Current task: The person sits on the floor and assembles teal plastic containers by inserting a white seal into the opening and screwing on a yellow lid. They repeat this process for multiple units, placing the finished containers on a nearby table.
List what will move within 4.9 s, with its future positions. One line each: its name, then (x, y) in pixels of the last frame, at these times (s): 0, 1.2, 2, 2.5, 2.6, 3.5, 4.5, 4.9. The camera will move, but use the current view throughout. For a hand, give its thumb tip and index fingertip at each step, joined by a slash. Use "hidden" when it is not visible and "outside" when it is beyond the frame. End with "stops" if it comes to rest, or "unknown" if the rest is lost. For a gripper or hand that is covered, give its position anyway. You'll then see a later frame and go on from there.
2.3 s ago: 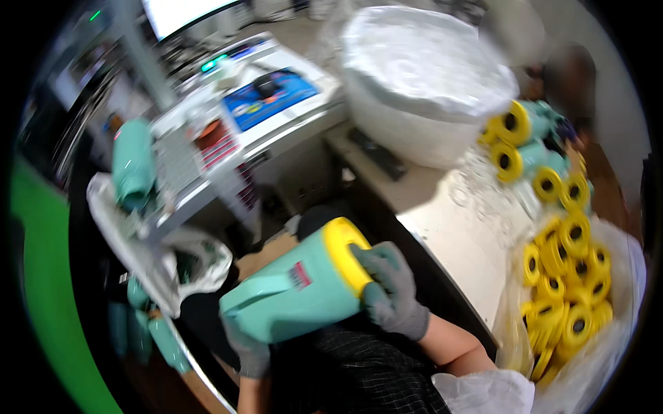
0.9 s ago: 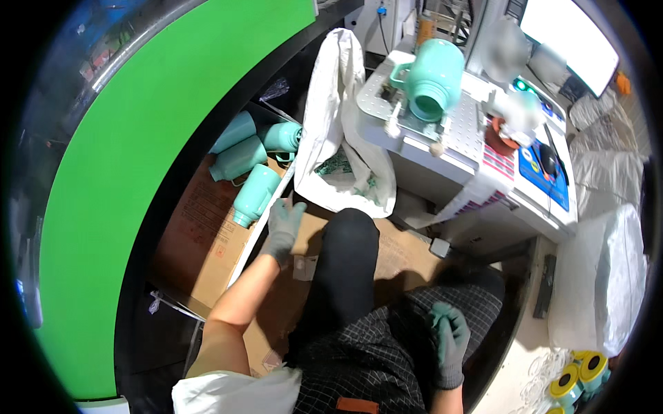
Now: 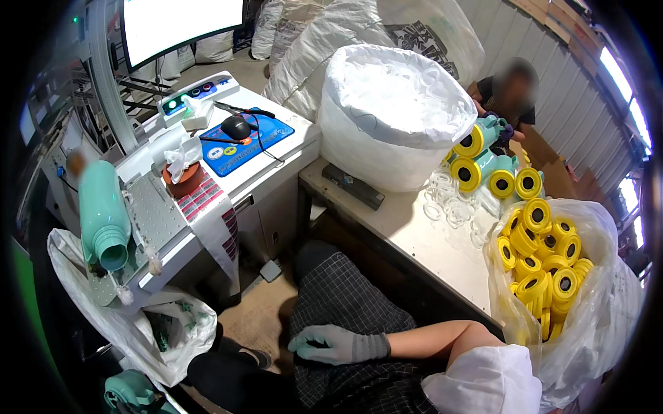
teal plastic jug: (133, 393) (359, 347) (313, 371) (322, 385) (319, 383) (356, 347) (350, 366) (347, 366)
left hand: (130, 402)/(115, 397) (374, 371)/(357, 307) (356, 343)/(317, 308) (367, 375)/(332, 342) (359, 388)/(327, 353) (340, 353)/(298, 308) (314, 359)/(302, 344) (311, 351)/(307, 335)
right hand: (301, 355)/(292, 346) (374, 352)/(364, 344) (421, 295)/(413, 280) (222, 311)/(211, 258) (270, 314)/(262, 275) (387, 246)/(385, 242) (321, 378)/(313, 361) (327, 374)/(325, 359)

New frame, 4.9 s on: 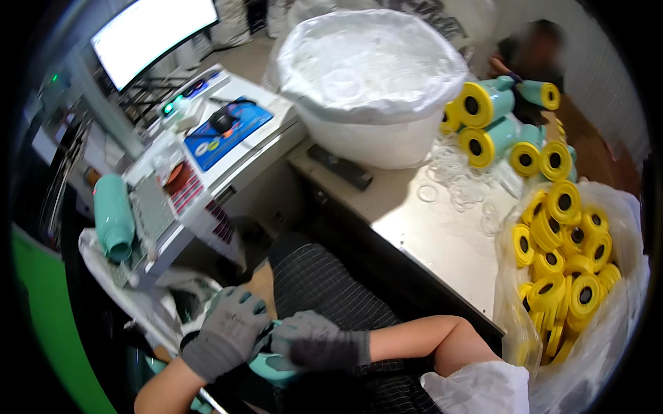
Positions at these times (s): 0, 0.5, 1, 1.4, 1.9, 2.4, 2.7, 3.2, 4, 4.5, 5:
teal plastic jug: (113, 214) (113, 214) (113, 214) (113, 214) (113, 214) (113, 214) (113, 214) (101, 226) (120, 361) (228, 375) (267, 366)
teal plastic jug: (273, 360) (279, 361) (342, 265) (338, 266) (330, 268) (331, 274) (332, 270) (242, 206) (136, 206) (122, 198) (114, 215)
small red sticker: hidden hidden hidden hidden (225, 252) (292, 266) (302, 257) (212, 172) hidden hidden hidden
left hand: (266, 337)/(265, 322) (281, 326)/(269, 305) (224, 245)/(208, 244) (222, 237)/(196, 230) (225, 261)/(218, 258) (282, 274)/(288, 269) (260, 283)/(244, 282) (127, 268)/(119, 251) (173, 376)/(132, 381) (258, 374)/(222, 344) (240, 365)/(214, 339)
right hand: (277, 361)/(280, 346) (315, 359)/(326, 344) (417, 277)/(398, 267) (387, 312)/(412, 259) (369, 323)/(399, 269) (365, 331)/(389, 285) (374, 320)/(392, 272) (298, 243)/(320, 178) (172, 235)/(142, 195) (138, 240)/(120, 224) (407, 229)/(418, 206)

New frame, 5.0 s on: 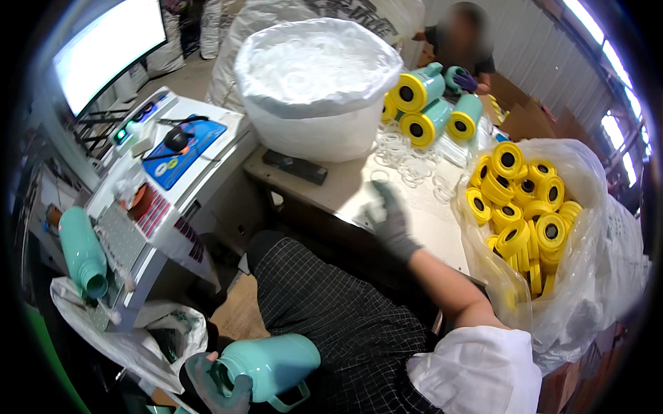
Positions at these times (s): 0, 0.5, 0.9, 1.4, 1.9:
teal plastic jug: (269, 366) (269, 367) (259, 317) (262, 310) (263, 301)
yellow screw lid: hidden hidden (369, 206) (291, 261) (315, 238)
left hand: (242, 377)/(209, 355) (252, 351)/(228, 335) (192, 355)/(199, 344) (215, 340)/(224, 337) (190, 349)/(195, 334)
right hand: (363, 212)/(369, 189) (485, 198)/(489, 189) (385, 198)/(376, 194) (320, 299)/(296, 255) (331, 252)/(315, 235)

